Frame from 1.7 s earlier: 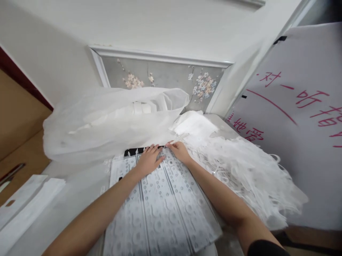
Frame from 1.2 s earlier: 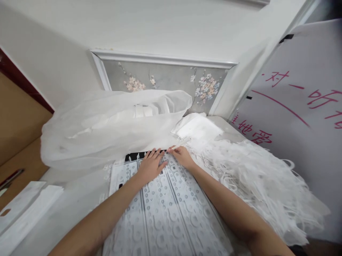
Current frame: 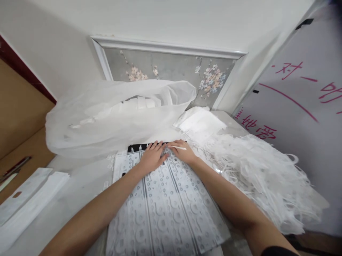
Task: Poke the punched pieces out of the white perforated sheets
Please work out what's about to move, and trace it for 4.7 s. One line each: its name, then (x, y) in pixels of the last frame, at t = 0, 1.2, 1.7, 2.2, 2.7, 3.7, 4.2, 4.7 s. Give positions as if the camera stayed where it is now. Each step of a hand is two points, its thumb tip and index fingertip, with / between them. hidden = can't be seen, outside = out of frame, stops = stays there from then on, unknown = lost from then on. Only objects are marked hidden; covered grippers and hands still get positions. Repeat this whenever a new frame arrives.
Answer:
thin white poking tool: (177, 147) (190, 137) (191, 136) (185, 143) (187, 139) (191, 136) stops
right hand: (169, 146)/(165, 146) (180, 142)/(180, 144) (180, 143)/(178, 143) (178, 144)/(175, 145) (180, 140)/(177, 141) (179, 143)/(177, 142) (179, 143)/(177, 143) unknown

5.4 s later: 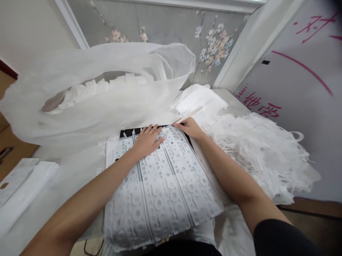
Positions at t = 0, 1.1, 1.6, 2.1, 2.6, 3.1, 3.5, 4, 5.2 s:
thin white poking tool: (188, 116) (188, 116) (189, 117) (189, 117) (182, 126) (183, 121) (193, 116) (193, 117) (194, 120)
right hand: (175, 124)/(173, 124) (176, 123)/(174, 126) (176, 124)/(174, 123) (175, 125)/(174, 124) (174, 127)/(171, 128) (175, 123)/(173, 125) (178, 120)/(178, 120) (180, 122)/(179, 120) (178, 124)/(177, 122)

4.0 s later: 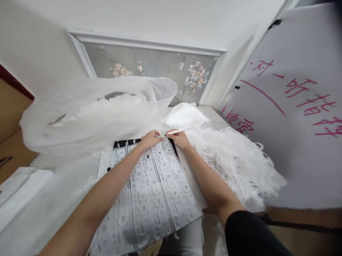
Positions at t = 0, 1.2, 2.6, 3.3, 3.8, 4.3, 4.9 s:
thin white poking tool: (178, 131) (179, 133) (175, 142) (183, 133) (180, 135) stops
right hand: (167, 135)/(167, 133) (166, 136)/(165, 135) (164, 137)/(161, 138) (168, 133)/(168, 133) (164, 137)/(164, 137) stops

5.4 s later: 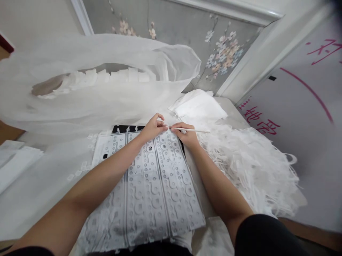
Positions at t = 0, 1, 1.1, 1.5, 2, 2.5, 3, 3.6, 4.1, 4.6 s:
thin white poking tool: (191, 129) (198, 133) (195, 135) (186, 142) (187, 141) (193, 138) (181, 142) (180, 143) (187, 137) (183, 141)
left hand: (169, 128)/(164, 120) (169, 128)/(163, 121) (169, 128)/(164, 121) (169, 128)/(164, 121) (170, 128)/(164, 121) (169, 128)/(164, 121) (169, 128)/(165, 121) (169, 130)/(167, 125) (169, 129)/(166, 123) (167, 115)/(165, 113)
right hand: (172, 129)/(172, 128) (180, 124)/(178, 124) (180, 124)/(176, 125) (173, 132)/(171, 132) (173, 130)/(172, 133) (178, 124)/(174, 129) (173, 130)/(172, 133) (173, 132)/(172, 134) (178, 126)/(179, 130) unknown

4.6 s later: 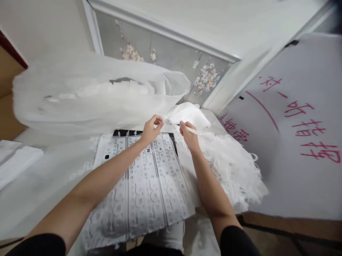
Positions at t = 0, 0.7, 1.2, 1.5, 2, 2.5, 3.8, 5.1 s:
thin white poking tool: (178, 145) (173, 150) (177, 151) (171, 162) (175, 155) (196, 149) (183, 156) (205, 148)
left hand: (166, 122)/(165, 120) (153, 158)/(159, 156) (153, 159)/(159, 158) (154, 159)/(159, 157) (153, 159)/(159, 156) (153, 159)/(158, 156) (153, 159)/(159, 156) (155, 159)/(158, 150)

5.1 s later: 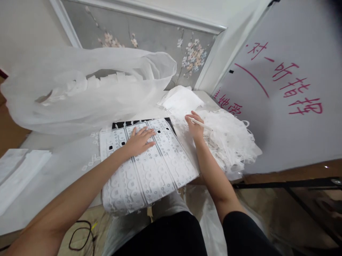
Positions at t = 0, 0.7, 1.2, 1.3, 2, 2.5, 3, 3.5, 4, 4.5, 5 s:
thin white poking tool: (199, 123) (179, 131) (175, 133) (175, 133) (174, 144) (172, 142) (186, 126) (186, 128) (187, 126) (184, 131) (181, 137)
left hand: (155, 142)/(157, 134) (153, 132)/(152, 122) (152, 132)/(150, 122) (152, 132)/(150, 122) (151, 128)/(151, 123) (157, 143)/(157, 127) (157, 141)/(162, 136) (157, 141)/(164, 136) (157, 141)/(163, 135) (157, 141)/(164, 134) (163, 146)/(167, 136)
right hand: (188, 116)/(186, 117) (165, 138)/(164, 137) (163, 139)/(163, 138) (163, 139)/(163, 138) (162, 141)/(160, 140) (163, 134)/(162, 135) (173, 134)/(172, 131) (172, 135)/(170, 132) (171, 134)/(170, 132) (171, 135)/(169, 135) (171, 133)/(169, 133)

